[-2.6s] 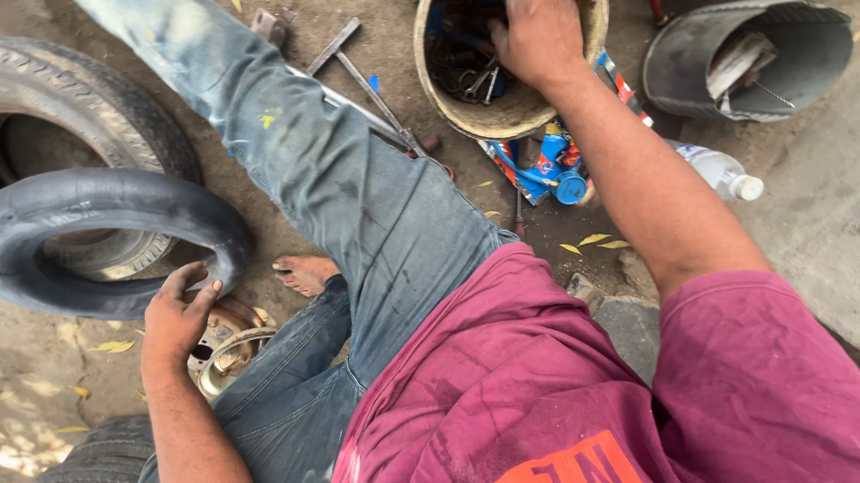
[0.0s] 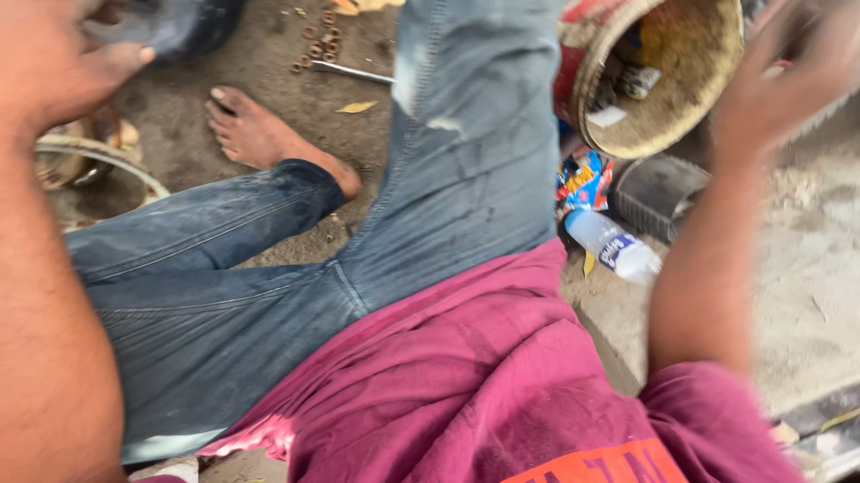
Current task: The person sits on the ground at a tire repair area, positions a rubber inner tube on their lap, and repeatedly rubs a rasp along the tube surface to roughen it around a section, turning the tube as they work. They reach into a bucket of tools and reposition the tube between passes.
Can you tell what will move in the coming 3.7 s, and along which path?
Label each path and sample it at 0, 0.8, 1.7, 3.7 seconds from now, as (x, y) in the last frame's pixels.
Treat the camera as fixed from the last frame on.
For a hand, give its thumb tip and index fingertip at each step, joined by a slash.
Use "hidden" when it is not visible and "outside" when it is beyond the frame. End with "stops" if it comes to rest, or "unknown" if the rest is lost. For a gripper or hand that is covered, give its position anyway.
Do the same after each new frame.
black rubber inner tube: (168, 20) outside outside (170, 26)
left hand: (169, 41)/outside (179, 67)/(147, 9) (177, 16)/outside (153, 56)/(90, 41)
right hand: (761, 43)/(768, 51) (556, 126)/(578, 117) (728, 178)/(764, 178) (596, 117)/(574, 118)

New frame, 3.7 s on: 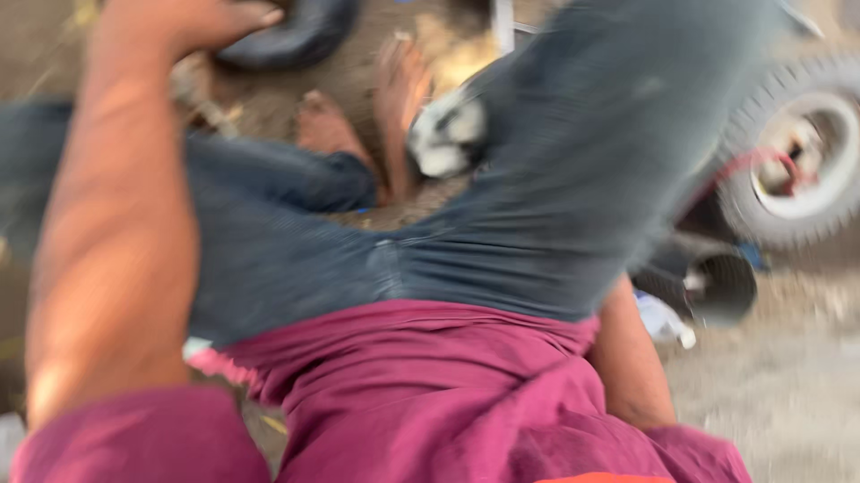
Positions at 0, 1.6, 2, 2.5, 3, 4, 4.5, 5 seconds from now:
black rubber inner tube: (289, 30) outside outside outside outside outside outside outside
left hand: (273, 21)/(235, 11) outside outside outside outside outside outside outside
right hand: (611, 152)/(593, 158) outside outside outside outside outside outside outside

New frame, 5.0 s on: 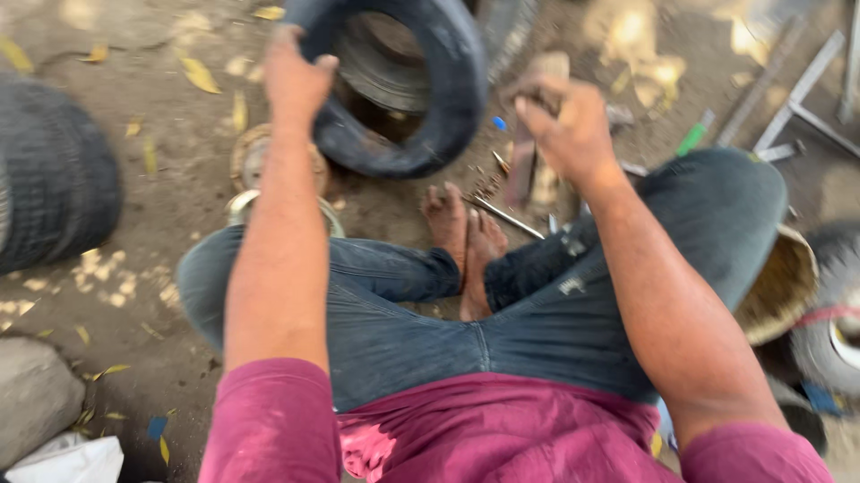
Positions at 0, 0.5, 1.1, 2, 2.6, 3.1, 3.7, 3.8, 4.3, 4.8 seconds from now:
black rubber inner tube: (387, 74) (397, 79) (415, 90) (410, 129) (463, 169) (461, 197) (452, 209) (451, 216) (457, 226) (457, 226)
wooden rasp block with reddish abrasive strip: (535, 131) (574, 127) (545, 134) (499, 172) (608, 124) (513, 166) (505, 182) (522, 159) (496, 178) (494, 179)
right hand: (525, 108)/(514, 97) (567, 98)/(570, 98) (586, 63)/(536, 94) (464, 176)/(476, 161) (589, 88)/(590, 89) (486, 168)/(477, 117) (480, 193)/(463, 171) (489, 167)/(483, 146) (470, 178)/(469, 164) (466, 178)/(464, 162)

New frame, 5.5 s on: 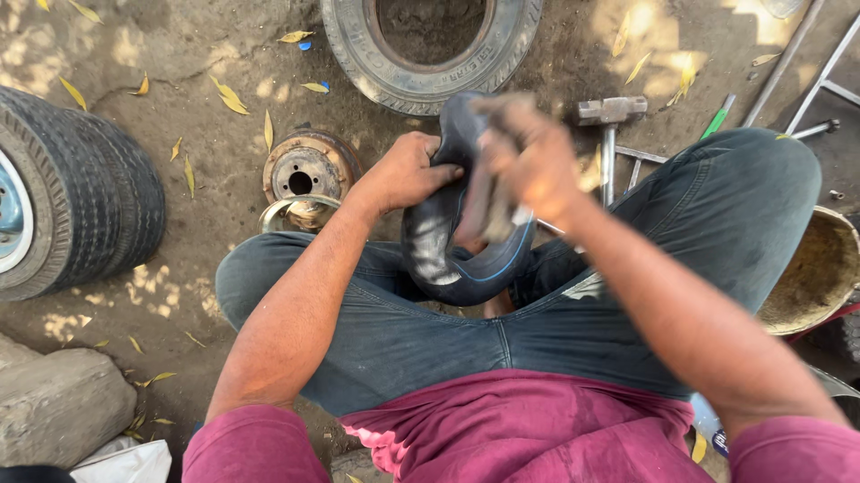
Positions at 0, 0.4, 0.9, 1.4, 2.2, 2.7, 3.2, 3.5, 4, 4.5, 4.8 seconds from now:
wooden rasp block with reddish abrasive strip: (494, 181) (476, 187) (504, 142) (486, 183) (468, 204) (517, 137) (468, 200) (490, 168) (475, 185) (519, 131) (500, 146)
right hand: (486, 139)/(478, 108) (487, 128)/(484, 100) (495, 115)/(501, 102) (494, 131)/(496, 115) (477, 148)/(479, 135) (509, 114)/(511, 106) (485, 134)/(485, 121) (499, 117)/(501, 105) (487, 130)/(490, 117) (505, 107)/(509, 95) (494, 119)/(497, 108)

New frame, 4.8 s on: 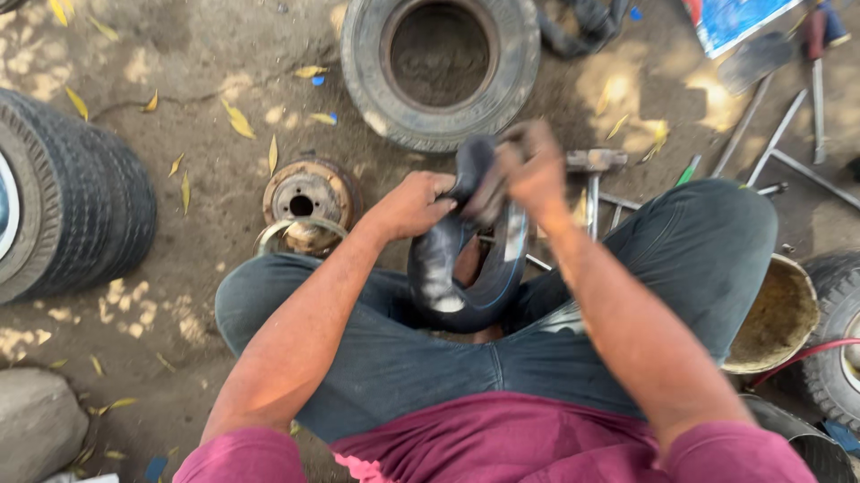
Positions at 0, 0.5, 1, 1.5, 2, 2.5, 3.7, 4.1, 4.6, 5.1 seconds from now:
wooden rasp block with reddish abrasive strip: (499, 181) (493, 199) (468, 227) (501, 194) (454, 236) (507, 183) (477, 225) (463, 233) (489, 197) (469, 216)
right hand: (494, 156)/(498, 147) (498, 161)/(504, 152) (482, 175)/(485, 170) (478, 195)/(485, 194) (475, 185)/(481, 170) (502, 163)/(506, 160) (488, 178)/(494, 169) stops

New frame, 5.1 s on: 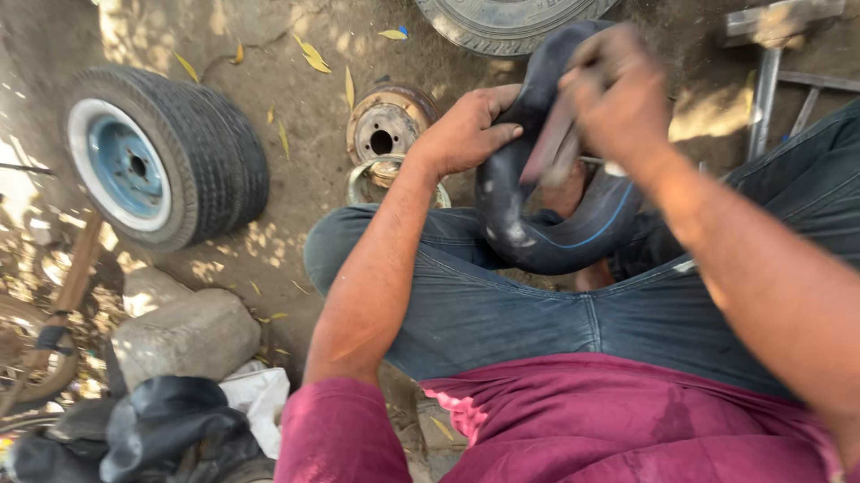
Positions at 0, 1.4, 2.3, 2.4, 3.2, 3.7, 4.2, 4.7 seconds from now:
black rubber inner tube: (556, 154) (556, 158) (563, 158) (565, 158) (574, 158) (573, 157) (574, 158) (568, 155)
wooden rasp block with reddish abrasive strip: (560, 127) (565, 122) (563, 127) (588, 101) (545, 130) (534, 161) (587, 100) (542, 157)
left hand: (520, 136)/(542, 108) (523, 134)/(531, 122) (525, 136)/(511, 129) (525, 136)/(514, 128) (508, 138)/(513, 132) (511, 139)/(512, 135) (523, 134)/(523, 128) (524, 129)/(518, 121)
right hand: (579, 76)/(589, 65) (573, 72)/(584, 59) (555, 83)/(568, 67) (564, 71)/(578, 56) (552, 100)/(562, 79) (543, 107)/(554, 86) (569, 69)/(585, 52) (554, 93)/(563, 73)

